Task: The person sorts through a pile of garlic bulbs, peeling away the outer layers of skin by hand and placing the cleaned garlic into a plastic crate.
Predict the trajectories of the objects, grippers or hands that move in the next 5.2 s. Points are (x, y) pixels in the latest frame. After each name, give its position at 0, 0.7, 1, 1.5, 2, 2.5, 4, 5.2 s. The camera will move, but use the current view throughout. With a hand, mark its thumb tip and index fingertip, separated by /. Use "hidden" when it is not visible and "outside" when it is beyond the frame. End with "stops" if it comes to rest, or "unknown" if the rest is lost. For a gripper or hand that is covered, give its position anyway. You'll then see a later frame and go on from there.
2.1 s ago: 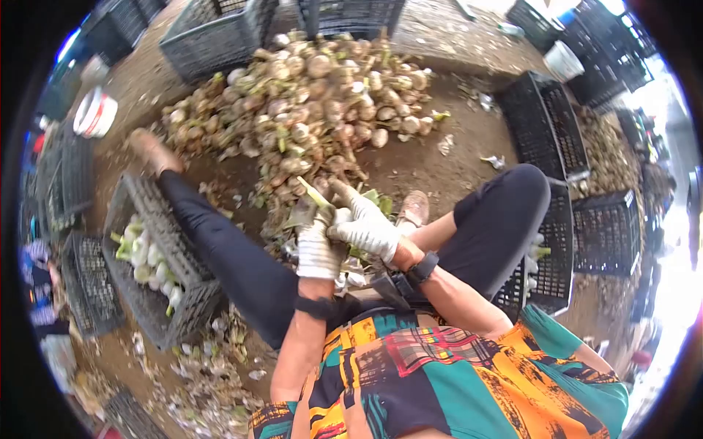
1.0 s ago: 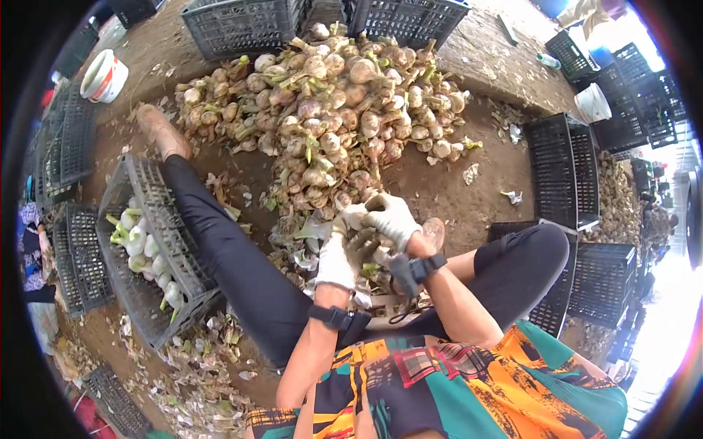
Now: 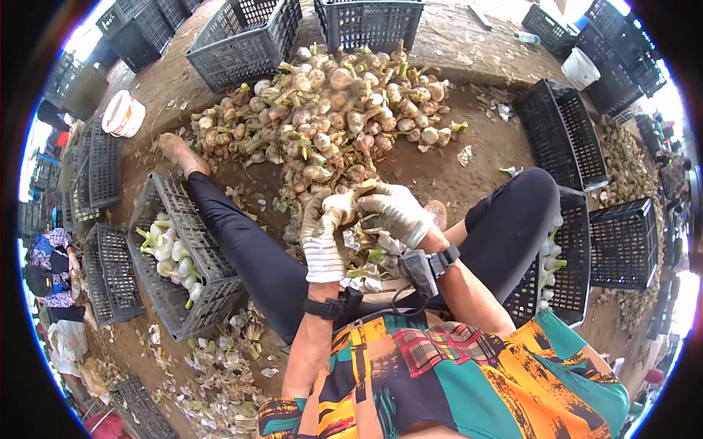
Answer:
garlic bulb with stem: (339, 206) (340, 208) (337, 213) (327, 226) (336, 217) (353, 226) (337, 218) (222, 240)
left hand: (334, 208)/(330, 194) (324, 204)/(335, 199) (321, 208)/(329, 204) (306, 216)/(332, 220) (352, 216)/(331, 199) (336, 212)/(340, 207) (310, 212)/(321, 203) (191, 228)/(197, 230)
right hand: (362, 204)/(355, 198) (360, 195)/(350, 192) (352, 203)/(346, 200) (346, 215)/(341, 207) (358, 211)/(351, 205) (365, 217)/(359, 212) (372, 260)/(363, 255) (360, 197)/(340, 193)

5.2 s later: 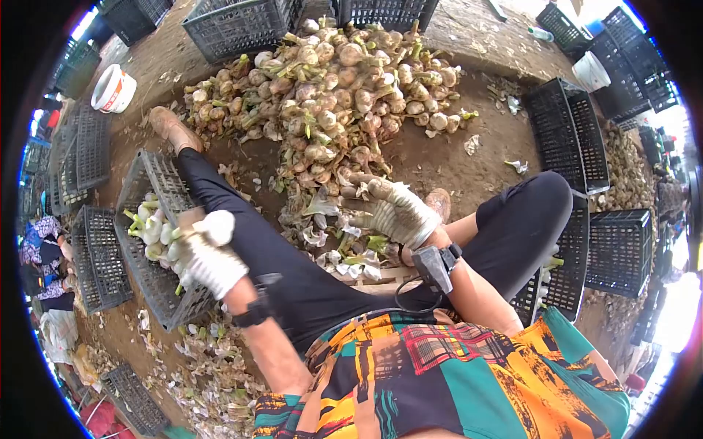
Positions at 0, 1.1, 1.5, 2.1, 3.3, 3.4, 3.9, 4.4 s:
small garlic bulb with pale stem: hidden hidden (229, 193) (220, 125) hidden hidden hidden hidden
bunch of garlic peels: hidden (325, 242) (325, 242) (325, 242) (319, 217) (323, 244) (217, 343) hidden
left hand: (182, 216)/(189, 218) (236, 145)/(224, 144) (222, 175)/(218, 170) (227, 118)/(214, 121) (222, 197)/(217, 190) (226, 217)/(220, 209) (216, 344)/(211, 337) (247, 182)/(248, 172)
right hand: (375, 185)/(350, 179) (374, 147)/(373, 147) (396, 159)/(395, 161) (384, 185)/(398, 174) (347, 197)/(350, 189) (352, 167)/(356, 158) (294, 112)/(298, 109) (287, 108)/(285, 100)

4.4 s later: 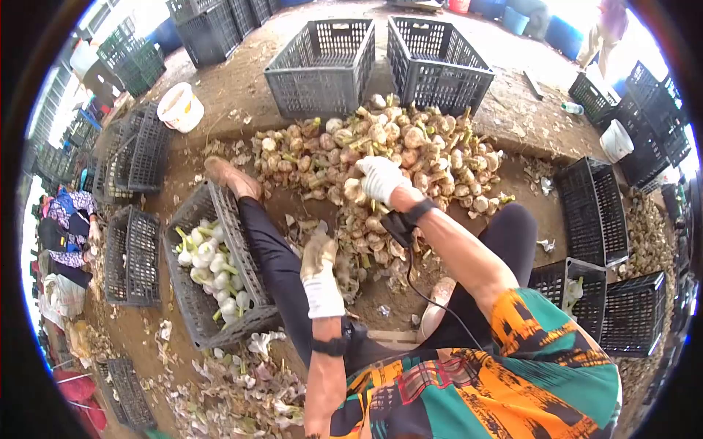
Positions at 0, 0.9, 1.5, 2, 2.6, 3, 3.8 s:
garlic bulb with thick green stem: (364, 167) (387, 260) (372, 269) (388, 258) (215, 387) outside hidden
left hand: (331, 244)/(330, 234) (393, 271)/(384, 255) (353, 255)/(376, 266) (394, 261)/(381, 246) (230, 401)/(235, 391) outside (208, 378)/(221, 373)
right hand: (363, 183)/(361, 176) (405, 259)/(398, 256) (389, 266)/(382, 257) (407, 260)/(402, 256) (315, 291)/(302, 271) (378, 240)/(375, 234) (372, 203)/(370, 189)

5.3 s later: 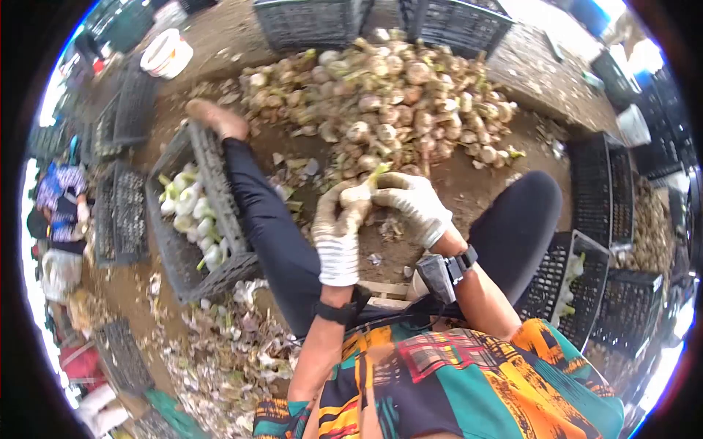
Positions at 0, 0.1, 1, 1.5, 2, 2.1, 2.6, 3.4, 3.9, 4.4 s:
garlic bulb with thin stem: (356, 198) (351, 204) (373, 219) (370, 223) (354, 226) (355, 222) (352, 221) (360, 217) (368, 216) (353, 221)
left hand: (357, 199)/(353, 188) (349, 201)/(353, 197) (353, 204)/(362, 203) (356, 209)/(365, 207) (338, 211)/(351, 205) (354, 213)/(357, 209) (330, 213)/(341, 207) (353, 208)/(357, 201) (366, 208)/(370, 201) (327, 203)/(347, 209)
right hand: (379, 194)/(371, 190) (372, 199)/(364, 195) (394, 210)/(385, 209) (385, 221)/(379, 220) (373, 226)/(376, 192) (374, 227)/(373, 194) (379, 225)/(380, 197) (372, 217)/(375, 201) (383, 219)/(385, 195) (381, 225)/(375, 201)

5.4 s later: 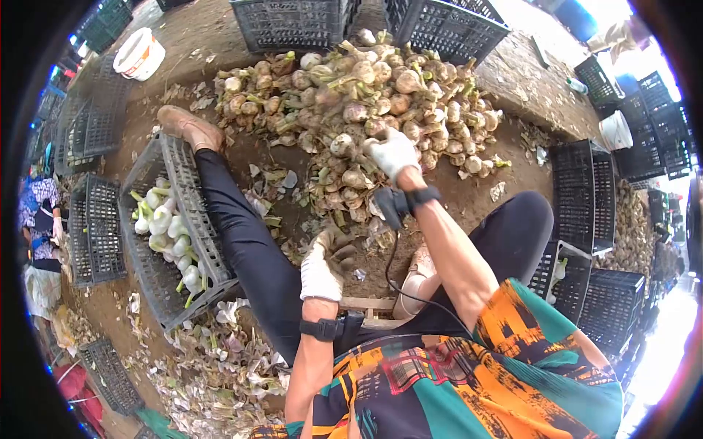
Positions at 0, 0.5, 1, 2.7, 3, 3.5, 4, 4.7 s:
small garlic bulb with stem: (373, 146) (365, 238) (372, 243) (372, 256) (367, 258) (346, 253) (356, 254) (537, 223)
left hand: (322, 228)/(337, 225) (372, 244)/(362, 221) (379, 247)/(367, 225) (359, 249)/(366, 244) (354, 246)/(356, 242) (353, 244)/(353, 238) (355, 245)/(359, 248) (357, 219)/(371, 228)
right hand: (369, 146)/(380, 139) (380, 229)/(372, 221) (394, 239)/(385, 232) (400, 239)/(396, 241) (389, 237)/(385, 230) (365, 253)/(359, 241) (371, 263)/(367, 253) (529, 236)/(540, 214)

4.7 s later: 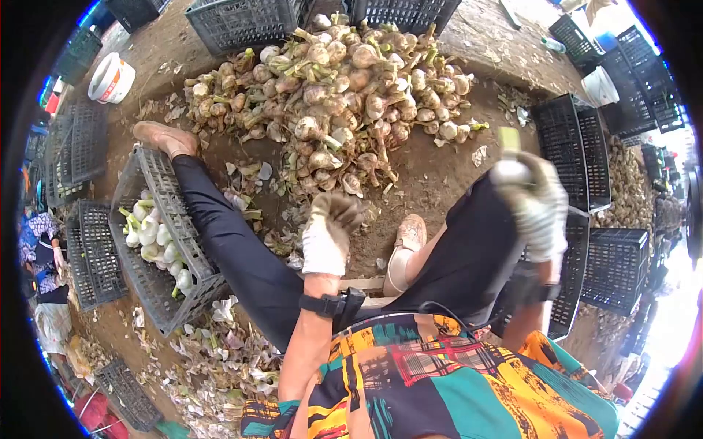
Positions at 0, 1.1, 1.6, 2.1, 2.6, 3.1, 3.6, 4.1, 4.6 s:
large garlic bulb with green stem: (308, 128) (301, 211) (341, 220) (336, 222) (323, 221) (333, 230) (334, 231) (315, 227) (157, 250)
left hand: (320, 196)/(336, 204) (300, 228)/(290, 195) (354, 230)/(333, 208) (352, 236)/(331, 213) (320, 212)/(330, 213) (340, 227)/(331, 212) (299, 219)/(322, 219) (292, 212)/(297, 219) (152, 252)/(144, 262)
right hand: (502, 188)/(511, 163) (352, 166)/(342, 160) (362, 202)/(357, 201) (351, 220)/(348, 218) (348, 227)/(338, 217) (341, 245)/(337, 242) (347, 234)/(351, 230) (346, 228)/(346, 227) (345, 147)/(361, 138)

